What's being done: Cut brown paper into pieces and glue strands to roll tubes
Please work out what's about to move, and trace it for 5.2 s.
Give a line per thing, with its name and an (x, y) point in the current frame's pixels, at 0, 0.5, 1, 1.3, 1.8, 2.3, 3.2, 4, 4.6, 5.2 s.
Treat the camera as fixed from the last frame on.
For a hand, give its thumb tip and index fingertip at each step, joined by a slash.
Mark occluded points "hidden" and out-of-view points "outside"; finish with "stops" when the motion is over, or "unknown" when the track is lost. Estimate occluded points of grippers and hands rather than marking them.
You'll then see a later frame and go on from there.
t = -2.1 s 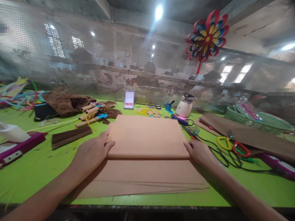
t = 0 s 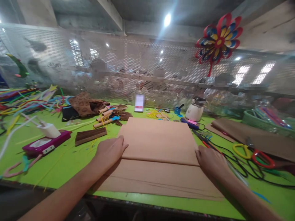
left hand: (126, 144)/(120, 145) (130, 146)/(139, 145) (152, 155)/(148, 154) (153, 156)/(151, 152) (170, 175)/(169, 157) (171, 177)/(167, 157) (167, 183)/(163, 163) (155, 181)/(152, 163) (128, 177)/(131, 161) (154, 157)/(152, 149)
right hand: (198, 151)/(201, 156) (198, 149)/(200, 154) (198, 149)/(200, 154) (198, 150)/(201, 155) (198, 150)/(201, 154) (199, 148)/(204, 153) (165, 188)/(163, 164) (203, 184)/(198, 166) (205, 182)/(203, 167) (206, 181)/(202, 174)

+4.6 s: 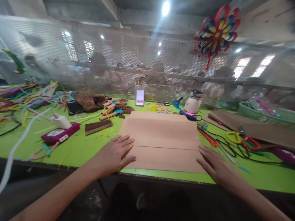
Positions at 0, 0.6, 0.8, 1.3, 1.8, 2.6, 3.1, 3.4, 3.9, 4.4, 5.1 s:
brown paper sheet: (161, 130) (161, 131) (160, 131) (160, 130) (158, 128) (152, 128) (152, 128) (153, 128) (155, 130) stops
orange and black utility knife: (207, 137) (207, 137) (207, 137) (207, 137) (207, 137) (208, 127) (203, 138) (214, 152) (222, 161) (219, 164) (221, 167)
left hand: (135, 157)/(136, 146) (155, 142)/(154, 136) (162, 141)/(162, 132) (161, 139)/(162, 132) (158, 138)/(159, 130) (170, 143)/(169, 131) (170, 142)/(169, 131) (170, 143)/(169, 132) (171, 145)/(171, 135) unknown
right hand: (199, 161)/(198, 150) (200, 160)/(196, 155) (199, 161)/(196, 155) (200, 158)/(197, 149) (201, 156)/(197, 148) (211, 130)/(209, 129) (205, 140)/(200, 136) (218, 156)/(210, 151) (230, 166)/(219, 160) (225, 169)/(211, 158) (228, 173)/(213, 161)

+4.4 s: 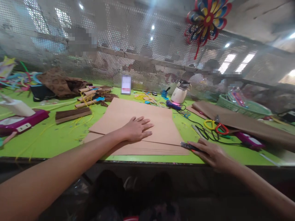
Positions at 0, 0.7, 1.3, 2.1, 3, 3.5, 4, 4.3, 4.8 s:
brown paper sheet: (137, 120) (138, 120) (138, 120) (138, 122) (139, 121) (141, 122) (142, 127) stops
orange and black utility knife: (193, 148) (193, 150) (191, 154) (190, 149) (179, 154) (172, 151) (183, 156) (178, 158) (165, 155)
right hand: (197, 152)/(187, 144) (199, 156)/(188, 146) (203, 163)/(193, 152) (190, 154)/(185, 149) (183, 160)/(175, 154) (175, 156)/(170, 152) (185, 161)/(178, 154) (183, 165)/(176, 156) (168, 162)/(163, 155)

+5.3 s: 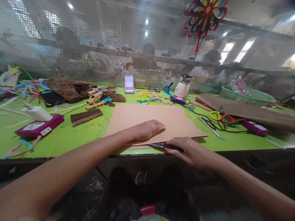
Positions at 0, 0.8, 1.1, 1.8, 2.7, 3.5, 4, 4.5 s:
brown paper sheet: (156, 122) (157, 124) (159, 125) (161, 125) (155, 126) (157, 127) (188, 92) (153, 102)
orange and black utility knife: (166, 146) (169, 146) (162, 148) (139, 152) (190, 104) (187, 110) stops
left hand: (163, 132)/(166, 131) (143, 129)/(147, 129) (144, 129)/(148, 130) (145, 131)/(147, 132) (141, 129)/(147, 127) (135, 113)/(137, 107) (145, 126)/(146, 128) (149, 113)/(147, 115)
right hand: (169, 151)/(165, 148) (172, 152)/(168, 148) (165, 153)/(161, 149) (147, 157)/(144, 154) (185, 104)/(187, 106) (174, 117)/(177, 120) (200, 92)/(199, 94) (148, 133)/(148, 132)

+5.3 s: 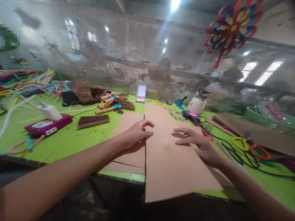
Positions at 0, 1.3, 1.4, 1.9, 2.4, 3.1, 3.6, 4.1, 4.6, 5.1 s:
brown paper sheet: (168, 147) (166, 123) (164, 124) (162, 123) (170, 132) (173, 133) (174, 123) stops
left hand: (154, 134)/(153, 128) (152, 119)/(160, 122) (157, 124)/(159, 123) (156, 127)/(155, 124) (163, 135)/(162, 131) unknown

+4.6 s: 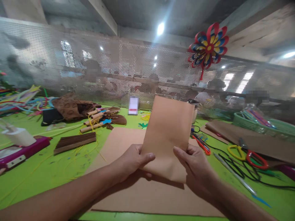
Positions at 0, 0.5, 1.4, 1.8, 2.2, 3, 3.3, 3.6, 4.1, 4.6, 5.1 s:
brown paper sheet: (169, 138) (167, 140) (165, 142) (163, 144) (161, 148) (162, 147) (162, 149) (162, 149) (162, 148) (154, 148) (150, 152)
left hand: (159, 158)/(161, 155) (158, 161)/(161, 153) (159, 162)/(160, 153) (156, 155)/(159, 150) (154, 148)/(156, 149) (155, 148)/(156, 147) (154, 148)/(156, 148) (154, 148)/(156, 150) (154, 148)/(156, 151) (150, 150)/(147, 158) (147, 155)/(147, 157)
right hand: (175, 149)/(167, 145) (173, 149)/(167, 146) (172, 151)/(165, 146) (172, 153)/(164, 147) (170, 155)/(164, 151) (172, 152)/(164, 149) (175, 148)/(169, 145) (175, 149)/(168, 146) (176, 148)/(170, 149) (159, 199)/(150, 166) (157, 195)/(148, 171)

